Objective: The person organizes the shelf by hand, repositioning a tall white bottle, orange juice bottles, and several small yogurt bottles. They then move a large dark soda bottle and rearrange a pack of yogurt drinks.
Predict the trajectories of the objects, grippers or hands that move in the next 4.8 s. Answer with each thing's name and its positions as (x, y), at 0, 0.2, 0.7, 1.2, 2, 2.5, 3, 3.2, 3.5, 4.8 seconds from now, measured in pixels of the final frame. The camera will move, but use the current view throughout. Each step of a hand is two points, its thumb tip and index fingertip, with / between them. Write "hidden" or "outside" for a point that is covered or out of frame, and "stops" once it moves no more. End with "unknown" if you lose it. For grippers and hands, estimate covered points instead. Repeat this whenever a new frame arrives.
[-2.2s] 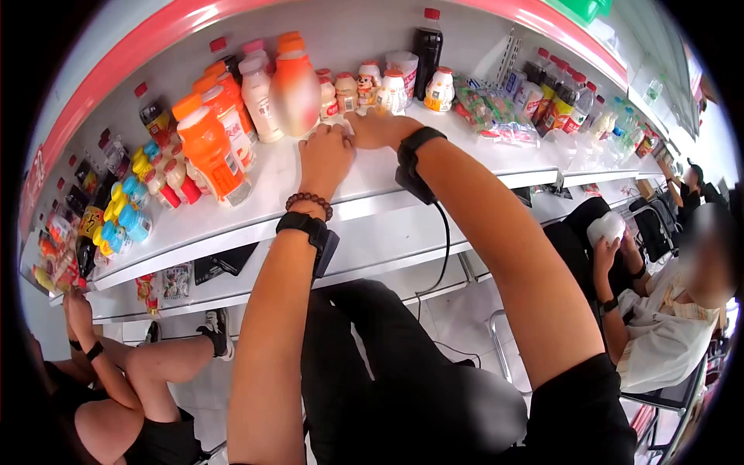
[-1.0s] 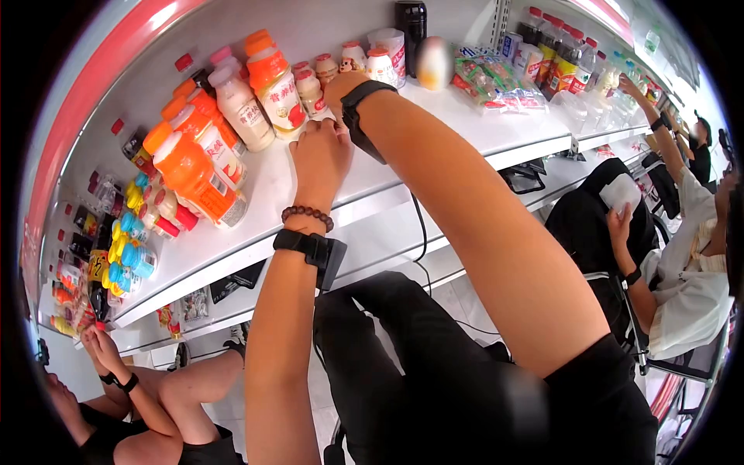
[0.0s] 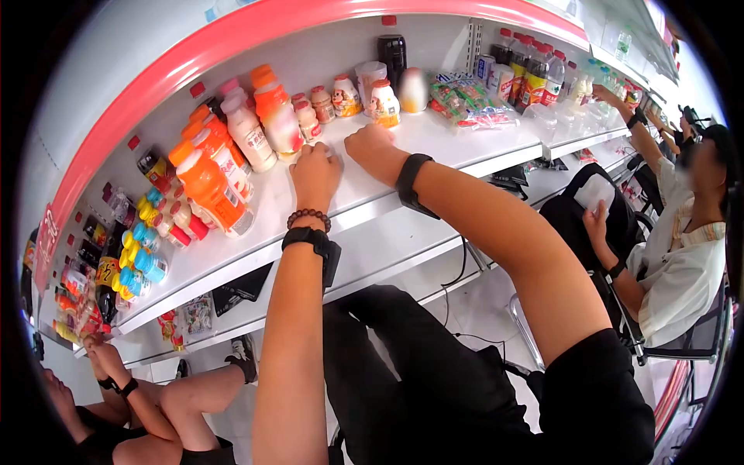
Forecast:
small white yogurt bottle with orange cap: (384, 105) (384, 105) (394, 98) (394, 96) (394, 97) (389, 99) (349, 113) (349, 111) (350, 112) (352, 102)
small white yogurt bottle with orange cap: (413, 91) (413, 91) (413, 91) (413, 91) (420, 96) (420, 104) (380, 126) (379, 126) (379, 127) (366, 117)
right hand: (371, 162)/(365, 152) (372, 155)/(365, 133) (370, 147)/(372, 125) (365, 144)/(366, 125) (381, 89)/(387, 69) (379, 90)/(395, 77) (334, 104)/(348, 91) (333, 101)/(351, 86) (336, 103)/(350, 87) (362, 144)/(387, 108)

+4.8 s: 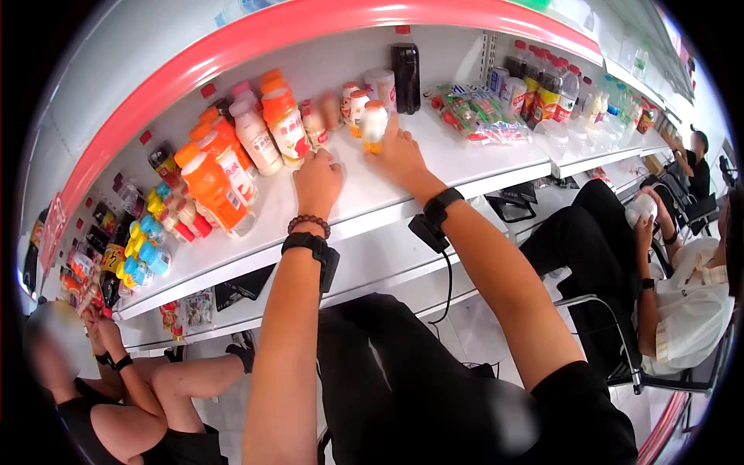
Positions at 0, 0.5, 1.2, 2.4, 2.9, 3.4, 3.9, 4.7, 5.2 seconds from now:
left hand: (333, 166)/(329, 161) (331, 165)/(327, 160) (331, 165)/(327, 160) (429, 260)/(439, 201) (383, 270)/(391, 242) (348, 439)/(383, 370) outside/(198, 395) (333, 251)/(322, 216) (331, 260)/(321, 229)
right hand: (367, 154)/(394, 119) (373, 156)/(396, 118) (372, 156)/(394, 123) (385, 148)/(398, 128) (384, 151)/(394, 133) (384, 148)/(393, 131) (385, 146)/(392, 127) (373, 148)/(392, 129) (374, 149)/(391, 130)

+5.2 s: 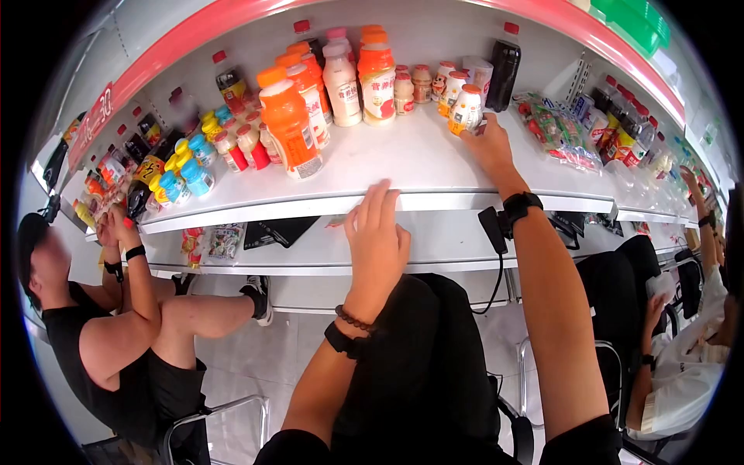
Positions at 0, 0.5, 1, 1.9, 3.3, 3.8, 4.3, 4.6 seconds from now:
small white yogurt bottle with orange cap: (466, 110) (472, 112) (475, 114) (434, 108) stops
dark soda bottle with red cap: (502, 72) (502, 72) (502, 72) (502, 72) (510, 84) (529, 112) (485, 114) (428, 122)
left hand: (395, 228)/(396, 194) (396, 214)/(398, 192) (391, 202)/(394, 194) (390, 154)/(391, 158) stops
right hand: (460, 133)/(480, 120) (460, 133)/(478, 120) (460, 134)/(479, 119) (482, 114)/(482, 113) (523, 51)/(538, 42) (522, 58)/(534, 57) (457, 60)/(462, 67) (376, 101)/(386, 84)

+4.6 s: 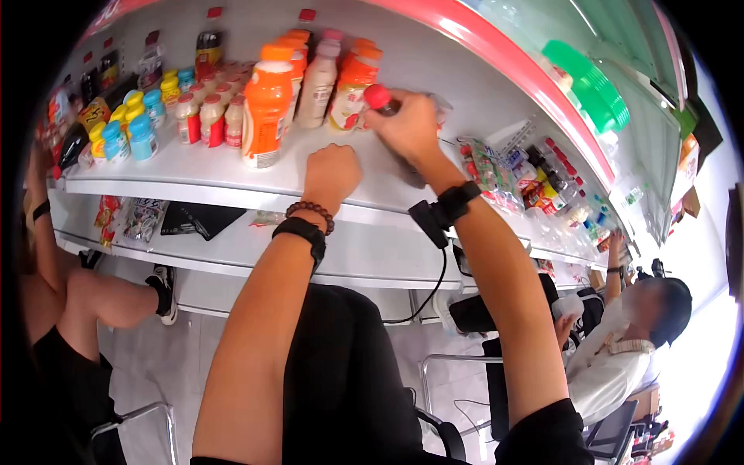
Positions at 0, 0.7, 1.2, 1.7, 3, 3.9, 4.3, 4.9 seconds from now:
dark soda bottle with red cap: (399, 145) (380, 118) (361, 107) (340, 100) (358, 104) stops
left hand: (347, 164)/(343, 166) (353, 167)/(343, 168) (352, 167)/(345, 170) (364, 164)/(356, 167) (357, 167)/(346, 170) (354, 167)/(347, 170) (349, 168)/(343, 173) (269, 154)/(246, 137)
right hand: (366, 114)/(376, 101) (383, 64)/(381, 66) (371, 56)/(370, 58) (355, 46)/(350, 49) (369, 52)/(377, 53) (401, 155)/(404, 149) (415, 178)/(417, 176) (416, 178)/(417, 173)

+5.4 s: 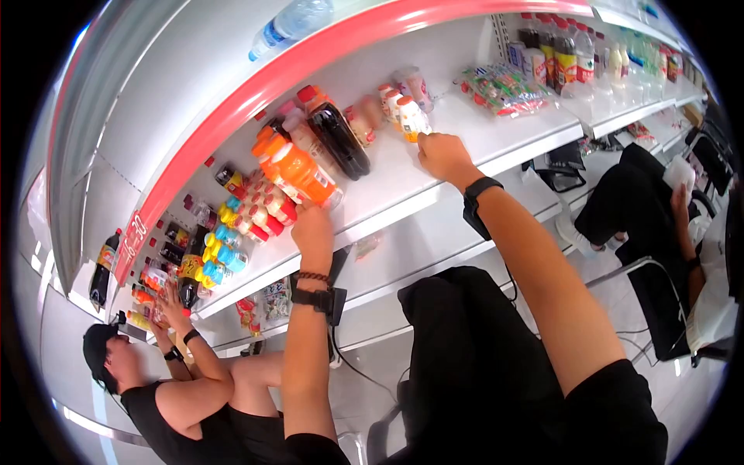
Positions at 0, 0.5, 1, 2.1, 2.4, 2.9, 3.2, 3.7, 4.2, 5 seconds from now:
orange drink bottle with barcode: (305, 174) (311, 156) stops
right hand: (424, 152)/(426, 147) (422, 152)/(426, 147) (418, 148)/(424, 148) (421, 149)/(425, 145) (419, 149)/(424, 145) (420, 147)/(425, 147) (422, 150)/(424, 148) (419, 152)/(420, 149) (417, 148)/(420, 144) (420, 147)/(424, 118)

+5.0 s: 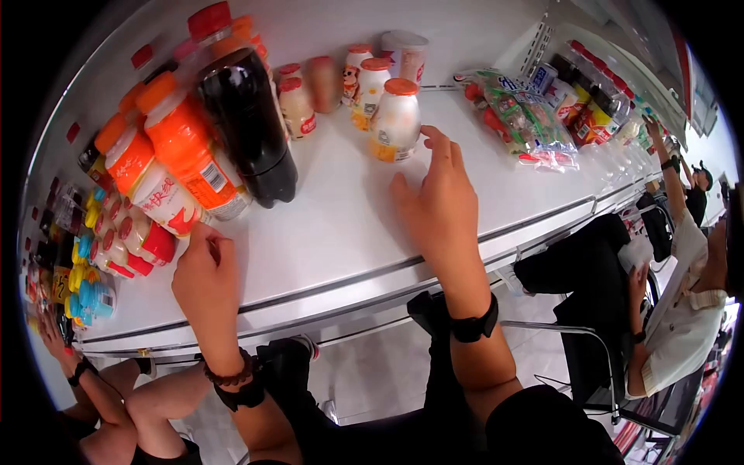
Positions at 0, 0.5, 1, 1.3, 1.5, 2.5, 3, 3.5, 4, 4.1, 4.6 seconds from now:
small white yogurt bottle with orange cap: (395, 121) (394, 121) (403, 155) (391, 195) (389, 190) (412, 141) (399, 120) stops
pack of small red-capped yogurt drinks: (148, 236) (148, 236) (148, 236) (148, 236) (148, 236) (148, 236) (148, 236) (148, 236) (148, 236) (145, 233) (145, 253)
left hand: (220, 238)/(215, 242) (218, 237)/(213, 241) (216, 235)/(214, 240) (217, 235)/(214, 239) (217, 234)/(213, 238) (216, 235)/(213, 239) (216, 236)/(213, 240) (156, 254)/(154, 246) (142, 258)/(124, 235) (140, 257)/(123, 240) (140, 273)/(119, 267)
right hand: (403, 180)/(428, 132) (394, 157)/(418, 82) (398, 147)/(425, 137) (365, 171)/(388, 154) (365, 170)/(384, 151) (410, 158)/(438, 136) (391, 169)/(386, 154) (362, 192)/(358, 181) (369, 186)/(367, 184) stops

